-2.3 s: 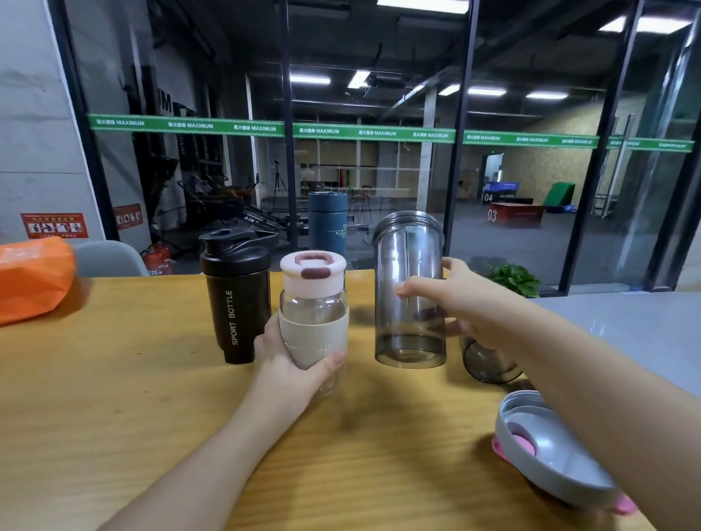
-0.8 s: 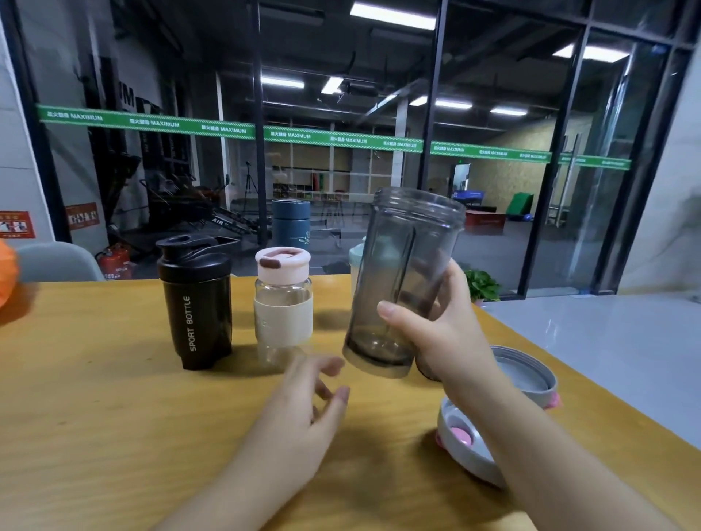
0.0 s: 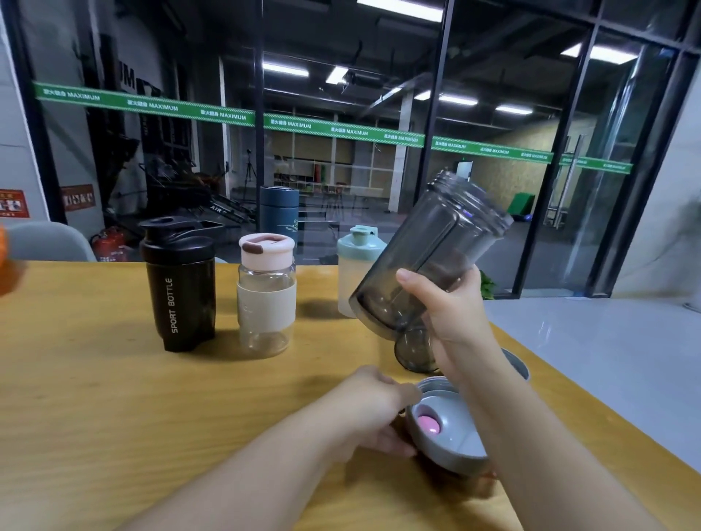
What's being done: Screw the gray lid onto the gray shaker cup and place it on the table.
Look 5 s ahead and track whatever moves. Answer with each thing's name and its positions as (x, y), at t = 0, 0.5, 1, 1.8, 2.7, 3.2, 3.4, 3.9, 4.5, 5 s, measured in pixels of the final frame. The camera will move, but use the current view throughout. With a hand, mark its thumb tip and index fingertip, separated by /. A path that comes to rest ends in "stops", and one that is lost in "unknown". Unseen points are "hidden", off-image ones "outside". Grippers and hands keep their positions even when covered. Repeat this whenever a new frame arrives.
translucent gray shaker cup: (428, 255) (429, 257) (402, 280) (311, 330) (296, 347) (299, 365) (299, 370) stops
gray shaker lid with pink cap: (447, 427) (343, 369) (262, 338) (198, 320) (170, 302) (168, 344) (170, 348) (175, 356) stops
left hand: (421, 390)/(404, 392) (327, 377)/(330, 375) (275, 389)/(279, 350) (248, 366)/(211, 302) (216, 356)/(223, 299) (229, 379)/(220, 295) (227, 384)/(227, 299) (226, 366)/(235, 314) (229, 374)/(232, 304) (235, 394)/(232, 307)
right hand: (392, 276)/(427, 256) (421, 250)/(408, 253) (407, 275)/(386, 271) (295, 388)/(320, 282) (288, 405)/(291, 302) (295, 426)/(286, 318) (300, 431)/(285, 329) (311, 431)/(289, 329) stops

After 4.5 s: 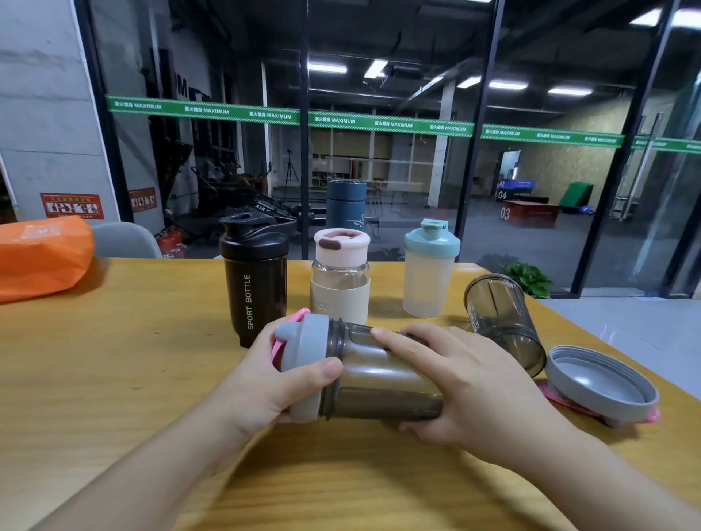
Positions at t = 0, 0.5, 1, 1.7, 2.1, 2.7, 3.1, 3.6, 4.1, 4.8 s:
translucent gray shaker cup: (394, 376) (396, 379) (404, 381) (378, 355) (381, 362) (395, 369) (387, 367) stops
gray shaker lid with pink cap: (305, 362) (308, 365) (311, 359) (275, 357) (276, 361) (284, 364) (280, 362) (282, 363) (285, 352) (283, 364)
left hand: (333, 379)/(317, 302) (339, 401)/(318, 305) (340, 431)/(319, 293) (305, 378)/(287, 298) (303, 382)/(289, 304) (312, 392)/(296, 305) (307, 386)/(292, 303) (302, 365)/(302, 315) (312, 394)/(297, 293) (308, 384)/(295, 306)
right hand: (406, 447)/(378, 332) (406, 447)/(376, 334) (399, 445)/(395, 333) (433, 371)/(422, 315) (444, 388)/(421, 335) (459, 332)/(421, 358) (448, 417)/(426, 334) (447, 417)/(429, 334) (471, 403)/(425, 344) (449, 425)/(426, 330)

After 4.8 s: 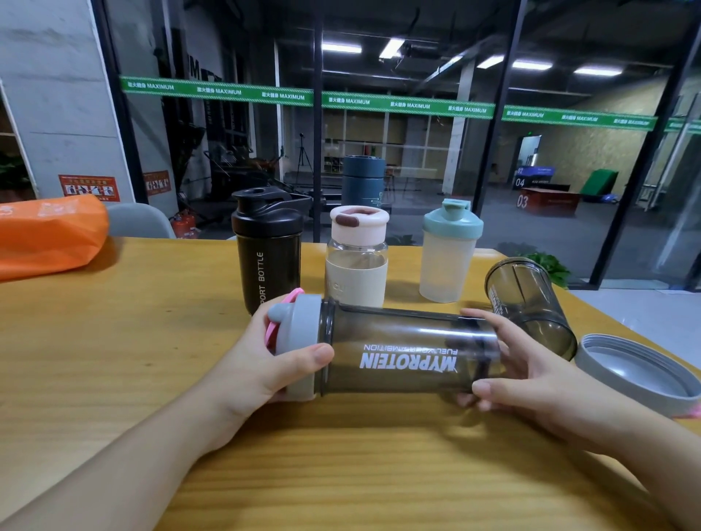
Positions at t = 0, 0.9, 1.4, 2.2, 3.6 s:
translucent gray shaker cup: (410, 349) (416, 352) (420, 351) (433, 344) (441, 345)
gray shaker lid with pink cap: (299, 343) (305, 341) (306, 342) (305, 355) (323, 334)
left hand: (325, 365)/(311, 284) (343, 378)/(320, 281) (339, 362)/(322, 282) (333, 309)/(344, 333) (358, 346)/(336, 277)
right hand: (477, 412)/(450, 313) (467, 331)/(440, 363) (472, 379)/(450, 323) (479, 364)/(464, 322) (510, 366)/(459, 347)

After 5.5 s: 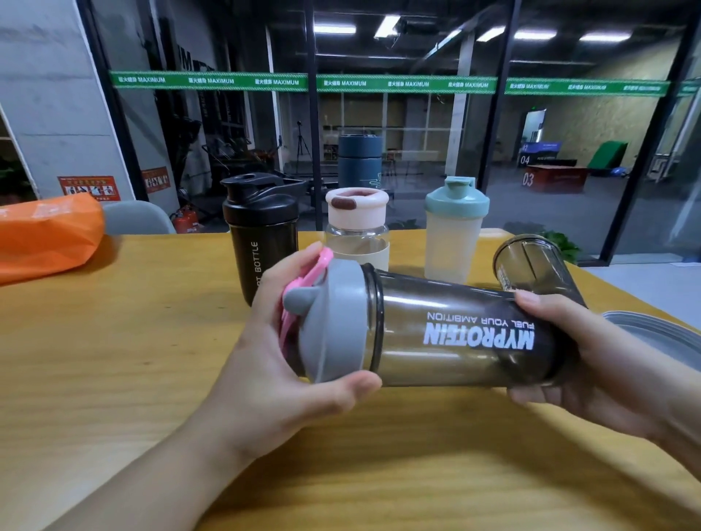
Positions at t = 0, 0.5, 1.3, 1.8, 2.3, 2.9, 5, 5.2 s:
translucent gray shaker cup: hidden hidden (437, 330) (435, 334) (437, 340) (429, 336) (432, 342) (420, 334)
gray shaker lid with pink cap: hidden (342, 323) (314, 330) (310, 331) (314, 332) (309, 336) (311, 332) (301, 328)

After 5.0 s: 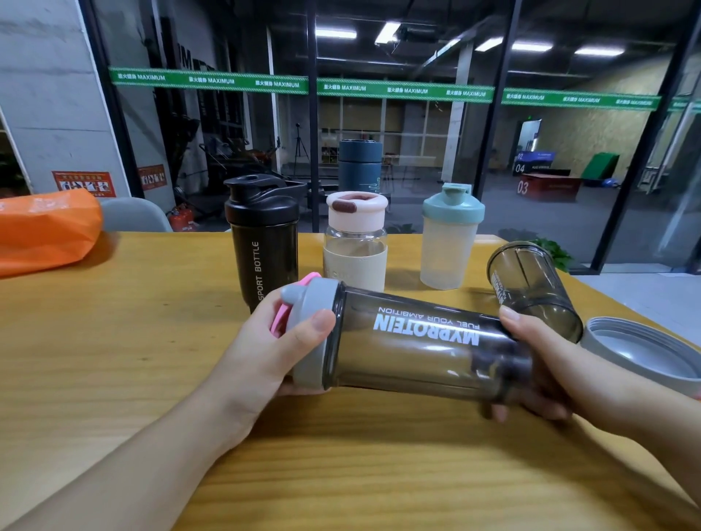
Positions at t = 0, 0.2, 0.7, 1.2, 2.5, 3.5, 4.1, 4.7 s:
translucent gray shaker cup: (427, 344) (416, 335) (414, 336) (422, 341) (424, 314) (428, 268) stops
gray shaker lid with pink cap: (311, 331) (301, 327) (296, 328) (306, 327) (312, 298) (436, 192) stops
left hand: (334, 334)/(328, 277) (324, 320)/(318, 274) (307, 313)/(318, 280) (327, 331)/(325, 274) (349, 344)/(308, 236) (342, 335)/(344, 274) (343, 345)/(357, 303) (392, 383)/(404, 329)
right hand: (501, 337)/(503, 369) (524, 360)/(457, 366) (479, 418)/(471, 305) (501, 359)/(476, 326) (438, 378)/(434, 260) (400, 295)/(453, 257) (397, 286)/(454, 264) (421, 299)/(479, 243)

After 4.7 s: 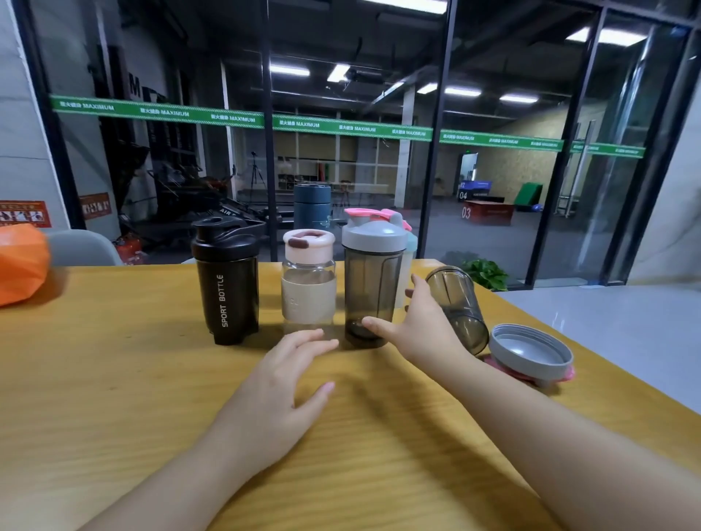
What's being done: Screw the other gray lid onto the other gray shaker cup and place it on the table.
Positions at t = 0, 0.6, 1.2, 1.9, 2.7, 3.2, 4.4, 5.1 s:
translucent gray shaker cup: (459, 307) (459, 307) (459, 307) (459, 307) (498, 284) (434, 306) (405, 340) (404, 337)
gray shaker lid with pink cap: (530, 355) (530, 355) (531, 357) (475, 326) (350, 341) (344, 339) (314, 343) (310, 344)
left hand: (339, 385)/(348, 342) (468, 379)/(467, 315) (552, 386)/(500, 299) (499, 349)/(429, 302) (347, 344)/(341, 317) (332, 331)/(340, 314) (347, 353)/(312, 314) (341, 351)/(310, 313)
right hand: (364, 317)/(409, 270) (486, 305)/(481, 303) (528, 331)/(515, 328) (477, 299)/(512, 296) (544, 311)/(513, 306) (494, 307)/(463, 317) (456, 309)/(426, 315) (441, 352)/(430, 303)

